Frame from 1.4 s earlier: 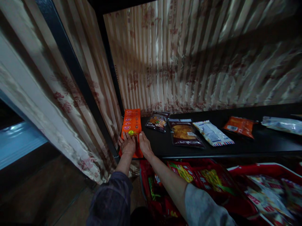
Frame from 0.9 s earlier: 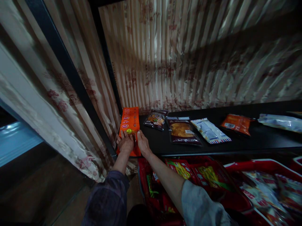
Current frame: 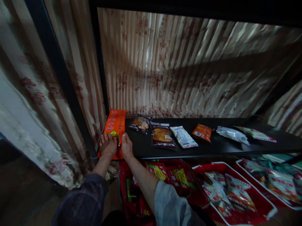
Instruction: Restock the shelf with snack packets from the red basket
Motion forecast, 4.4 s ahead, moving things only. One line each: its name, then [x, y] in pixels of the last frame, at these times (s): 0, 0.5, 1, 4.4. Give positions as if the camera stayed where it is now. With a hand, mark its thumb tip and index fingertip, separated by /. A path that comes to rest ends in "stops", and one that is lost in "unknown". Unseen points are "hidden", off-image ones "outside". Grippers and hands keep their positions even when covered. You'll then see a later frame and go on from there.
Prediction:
left hand: [113, 138]/[108, 134] [114, 139]/[108, 134] [114, 138]/[108, 134] [139, 187]/[139, 188]
right hand: [124, 134]/[123, 132] [123, 135]/[120, 134] [120, 135]/[121, 133] [151, 193]/[150, 197]

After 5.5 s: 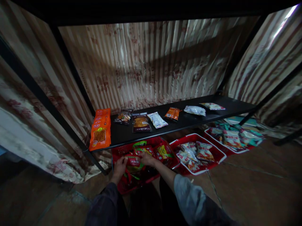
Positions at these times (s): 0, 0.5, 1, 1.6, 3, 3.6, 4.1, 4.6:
red snack packet with yellow sticks pictured: [134, 164] [134, 168] [134, 164] [134, 160] [131, 162] [129, 162] [129, 160] [123, 136]
left hand: [127, 158]/[129, 159] [128, 168]/[129, 171] [124, 156]/[125, 159] [125, 153]/[125, 153] [127, 162]/[126, 162] [121, 161]/[122, 162] [122, 160]/[122, 163] [115, 135]/[117, 138]
right hand: [138, 160]/[138, 162] [138, 165]/[137, 168] [137, 157]/[138, 157] [138, 154]/[138, 154] [137, 154]/[138, 157] [133, 153]/[133, 155] [135, 149]/[134, 152] unknown

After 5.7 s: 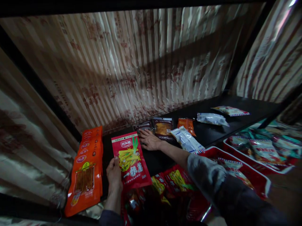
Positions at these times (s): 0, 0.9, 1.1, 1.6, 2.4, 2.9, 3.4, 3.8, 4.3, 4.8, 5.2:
red snack packet with yellow sticks pictured: [129, 160] [135, 164] [133, 160] [127, 162] [126, 174] [130, 184] [125, 178] [129, 172] [130, 172] [134, 173] [138, 178]
small dark snack packet: [143, 128] [149, 132] stops
white snack packet with striped ends: [187, 140] [195, 147] stops
left hand: [118, 157]/[119, 159] [124, 162]/[124, 160] [122, 157]/[123, 157] [112, 158]/[112, 157] [111, 188]/[113, 182] [120, 215]/[119, 209] [112, 198]/[112, 194] [127, 218]/[120, 208] [121, 205]/[114, 205] [121, 203]/[119, 204] [126, 207]/[123, 209]
right hand: [141, 146]/[137, 142] [154, 166]/[149, 156] [147, 145]/[145, 139] [134, 147]/[133, 149] [136, 154]/[135, 155] [141, 161]/[139, 163] [150, 196]/[147, 191] [154, 179]/[151, 180] [158, 203]/[156, 194] outside/[157, 196] outside/[167, 201]

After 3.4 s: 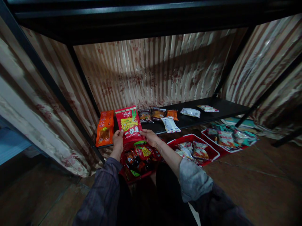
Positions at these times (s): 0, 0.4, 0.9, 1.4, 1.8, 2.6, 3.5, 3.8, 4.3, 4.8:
red snack packet with yellow sticks pictured: [129, 125] [131, 123] [131, 122] [133, 123] [135, 124] [130, 120] [131, 136] stops
left hand: [124, 129]/[123, 131] [129, 132]/[126, 133] [127, 132]/[124, 133] [127, 132]/[126, 134] [129, 133]/[127, 135] [133, 130]/[129, 125] [125, 140]/[126, 138] [123, 136]/[125, 134] [119, 128]/[120, 128] [120, 128]/[121, 129]
right hand: [138, 131]/[138, 131] [142, 129]/[140, 128] [141, 133]/[141, 131] [141, 137]/[141, 132] [144, 136]/[145, 132] [138, 137]/[138, 130] [139, 124]/[137, 125] stops

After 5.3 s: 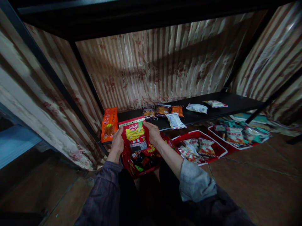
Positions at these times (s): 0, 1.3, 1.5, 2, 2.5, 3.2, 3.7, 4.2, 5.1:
red snack packet with yellow sticks pictured: [135, 135] [128, 130] [129, 130] [132, 127] [130, 128] [131, 127] [136, 125] [136, 125] [133, 124]
left hand: [124, 126]/[126, 126] [121, 133]/[121, 133] [121, 132]/[122, 133] [126, 135]/[126, 134] [124, 135]/[124, 133] [132, 135]/[133, 132] [128, 137]/[128, 135] [131, 139]/[129, 137] [129, 134]/[128, 134]
right hand: [143, 123]/[143, 123] [138, 135]/[138, 134] [139, 134]/[139, 134] [142, 131]/[142, 131] [143, 134]/[142, 135] [133, 141]/[134, 130] [143, 133]/[143, 132] [143, 131]/[144, 131] [138, 130]/[139, 128]

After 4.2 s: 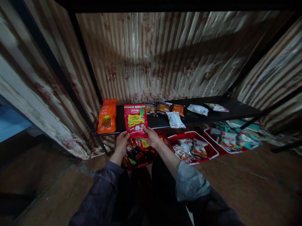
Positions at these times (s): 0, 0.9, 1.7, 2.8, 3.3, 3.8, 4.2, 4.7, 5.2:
red snack packet with yellow sticks pictured: [136, 120] [132, 119] [128, 107] [125, 106] stops
left hand: [130, 134]/[128, 132] [128, 128]/[126, 128] [124, 116]/[125, 113] [122, 115]/[122, 111] stops
right hand: [143, 127]/[144, 127] [138, 126]/[138, 124] [131, 113]/[132, 111] [130, 110]/[129, 109] [130, 110]/[129, 109] [129, 110]/[129, 110] [129, 111]/[129, 111] stops

